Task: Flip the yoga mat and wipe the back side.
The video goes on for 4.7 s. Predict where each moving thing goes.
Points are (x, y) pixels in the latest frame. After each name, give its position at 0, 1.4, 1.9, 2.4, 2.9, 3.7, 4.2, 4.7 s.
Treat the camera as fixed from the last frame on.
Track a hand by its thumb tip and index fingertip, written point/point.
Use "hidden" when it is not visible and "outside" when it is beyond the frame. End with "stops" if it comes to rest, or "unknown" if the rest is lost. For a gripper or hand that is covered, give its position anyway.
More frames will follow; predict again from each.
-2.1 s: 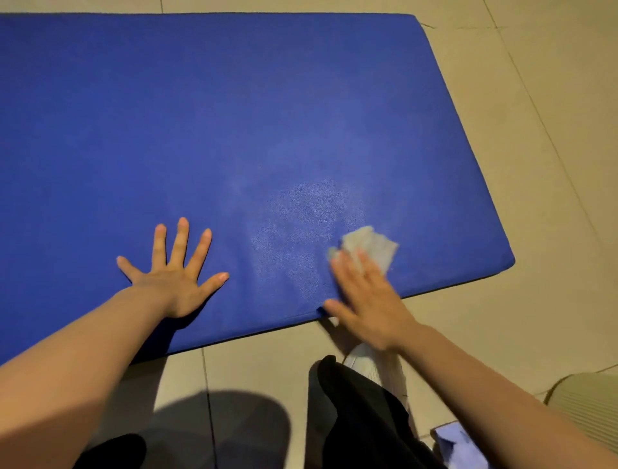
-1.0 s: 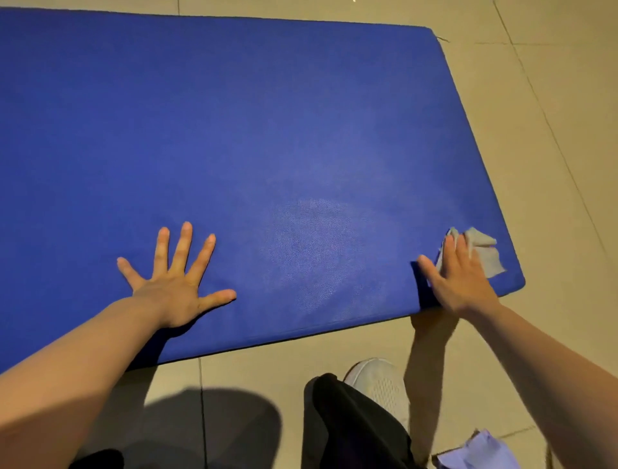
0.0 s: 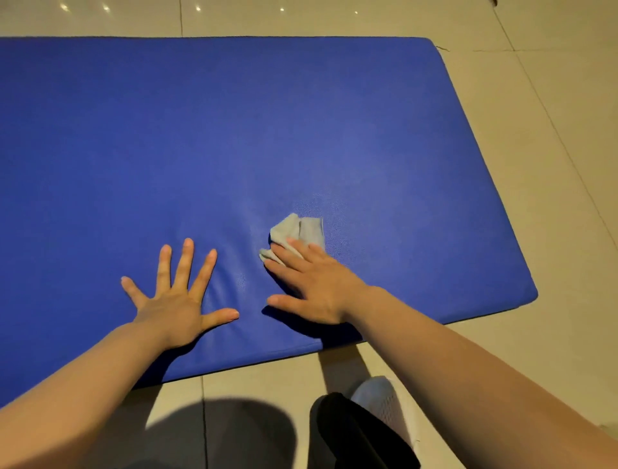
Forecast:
gray wiping cloth: (295, 240) (276, 160) (403, 122) (346, 104) (314, 97) (280, 72) (380, 48) (360, 41)
left hand: (245, 304)/(210, 249) (269, 217)/(226, 168) (267, 205)/(228, 166) (268, 205)/(229, 165) (267, 214)/(231, 187) (264, 210)/(228, 186) (269, 213)/(234, 187) (269, 213)/(233, 185)
right hand: (272, 292)/(267, 251) (249, 211)/(255, 176) (356, 140)/(380, 123) (321, 131)/(328, 100) (281, 133)/(286, 105) (243, 106)/(256, 74) (333, 54)/(368, 44) (323, 59)/(350, 40)

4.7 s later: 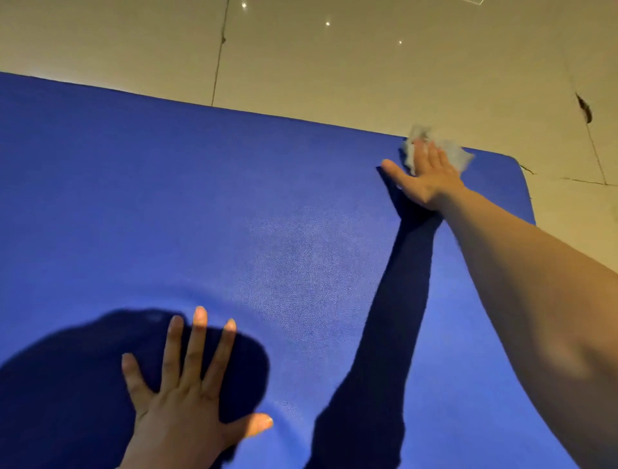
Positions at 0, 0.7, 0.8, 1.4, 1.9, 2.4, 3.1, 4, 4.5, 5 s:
blue yoga mat: (275, 290) (275, 290) (275, 290) (275, 290) (275, 290) (275, 290) (212, 256) (260, 296) (262, 338) (262, 343)
gray wiping cloth: (436, 155) (451, 218) (456, 232) (498, 350) outside outside outside outside outside outside
left hand: (274, 406)/(234, 322) (272, 413)/(236, 340) (273, 412)/(238, 341) (271, 416)/(231, 322) outside outside outside outside outside outside
right hand: (384, 167)/(420, 143) (391, 236)/(425, 206) (389, 239)/(435, 217) (424, 359)/(464, 318) outside/(387, 428) outside outside outside outside outside

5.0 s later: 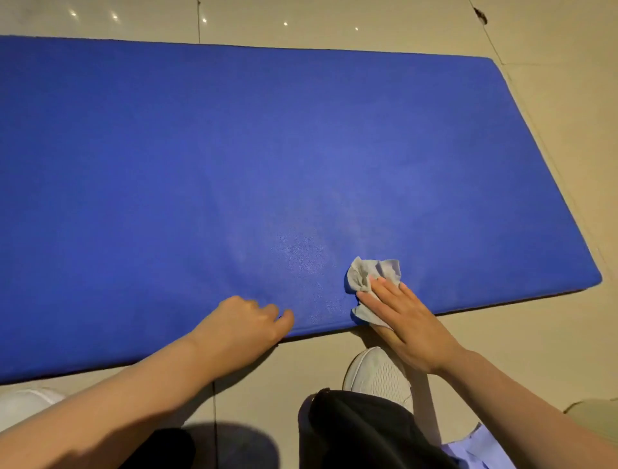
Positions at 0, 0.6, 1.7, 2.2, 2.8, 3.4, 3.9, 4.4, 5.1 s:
gray wiping cloth: (374, 284) (300, 299) (388, 246) (440, 238) (413, 205) (374, 188) (314, 198) (402, 165) (376, 147)
left hand: (228, 340)/(262, 319) (237, 325)/(240, 256) (234, 329)/(242, 242) (257, 276)/(228, 226) (255, 278)/(251, 202) (254, 277)/(250, 202) (255, 278)/(253, 202) (258, 277)/(258, 203) (268, 146)/(254, 127)
right hand: (368, 320)/(355, 286) (299, 336)/(297, 318) (355, 273)/(372, 240) (391, 245)/(424, 231) (379, 220)/(400, 201) (356, 210)/(370, 188) (284, 230)/(302, 198) (370, 183)/(395, 166) (333, 171)/(346, 148)

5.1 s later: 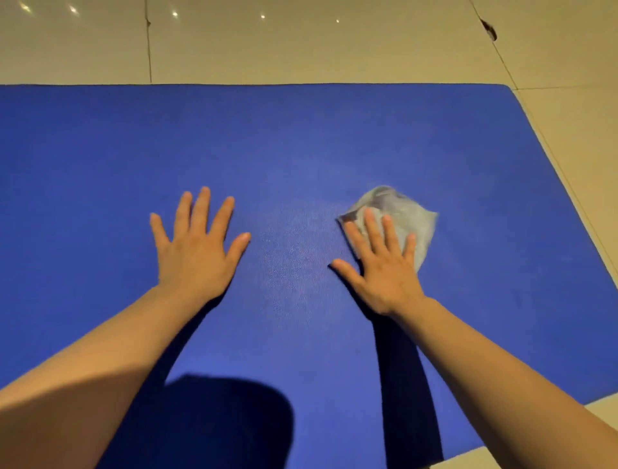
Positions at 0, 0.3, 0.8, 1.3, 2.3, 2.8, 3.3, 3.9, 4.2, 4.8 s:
gray wiping cloth: (389, 224) (440, 206) (298, 156) (328, 119) (281, 94) (314, 99) (349, 100) (325, 115) (267, 141) (374, 196)
left hand: (248, 232)/(228, 199) (240, 234)/(220, 206) (233, 227)/(216, 196) (234, 230)/(217, 201) (236, 229)/(220, 201) (232, 227)/(218, 198) (233, 231)/(221, 202) (240, 233)/(230, 210) (215, 261)/(216, 203) (155, 370)/(115, 253)
right hand: (335, 259)/(349, 218) (375, 221)/(401, 191) (273, 202)/(267, 165) (281, 144)/(300, 114) (250, 124)/(256, 101) (263, 120)/(280, 98) (303, 105)/(324, 93) (294, 130)/(300, 113) (217, 157)/(233, 139) (313, 195)/(346, 180)

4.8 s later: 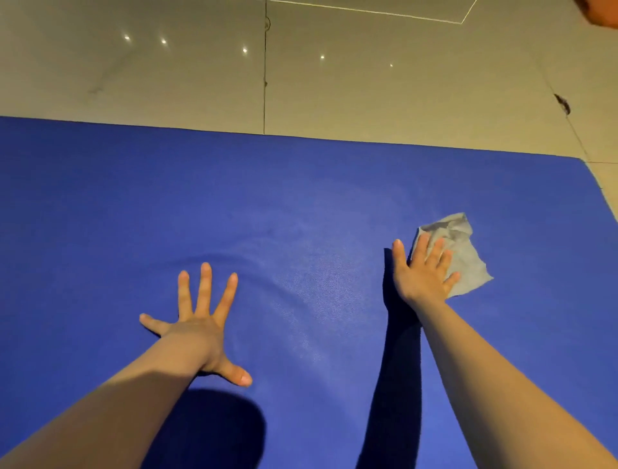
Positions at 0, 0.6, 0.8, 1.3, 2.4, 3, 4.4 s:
blue yoga mat: (304, 305) (304, 305) (304, 305) (304, 305) (304, 305) (304, 305) (242, 366)
gray wiping cloth: (452, 255) (444, 274) (427, 291) (469, 342) (331, 456) outside (327, 457)
left hand: (251, 385)/(230, 276) (242, 399)/(234, 350) (238, 430)/(236, 371) (215, 454)/(216, 386) outside/(191, 449) outside/(182, 468) outside
right hand: (394, 246)/(422, 234) (392, 286)/(411, 260) (359, 295)/(393, 272) (410, 358)/(430, 324) outside/(288, 435) outside/(400, 437) outside/(293, 463)

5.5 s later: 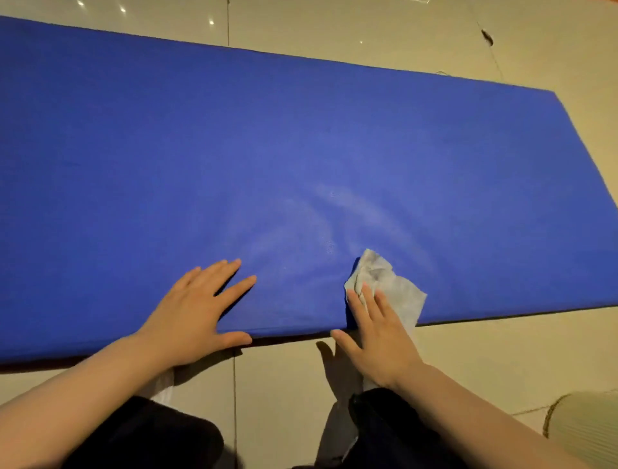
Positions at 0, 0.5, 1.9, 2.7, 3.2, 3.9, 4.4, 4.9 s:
gray wiping cloth: (384, 290) (360, 272) (346, 221) (398, 197) (284, 194) (275, 161) (313, 122) (374, 91)
left hand: (255, 334)/(242, 288) (206, 329)/(182, 258) (214, 337)/(201, 252) (242, 262)/(226, 202) (236, 259)/(224, 226) (246, 129)/(227, 116) (232, 132)/(217, 115) (230, 128)/(216, 112)
right hand: (336, 334)/(346, 284) (334, 312)/(332, 274) (324, 251)/(323, 229) (361, 222)/(370, 197) (274, 242)/(265, 211) (252, 196)/(248, 174) (273, 158)/(290, 129) (330, 103)/(353, 92)

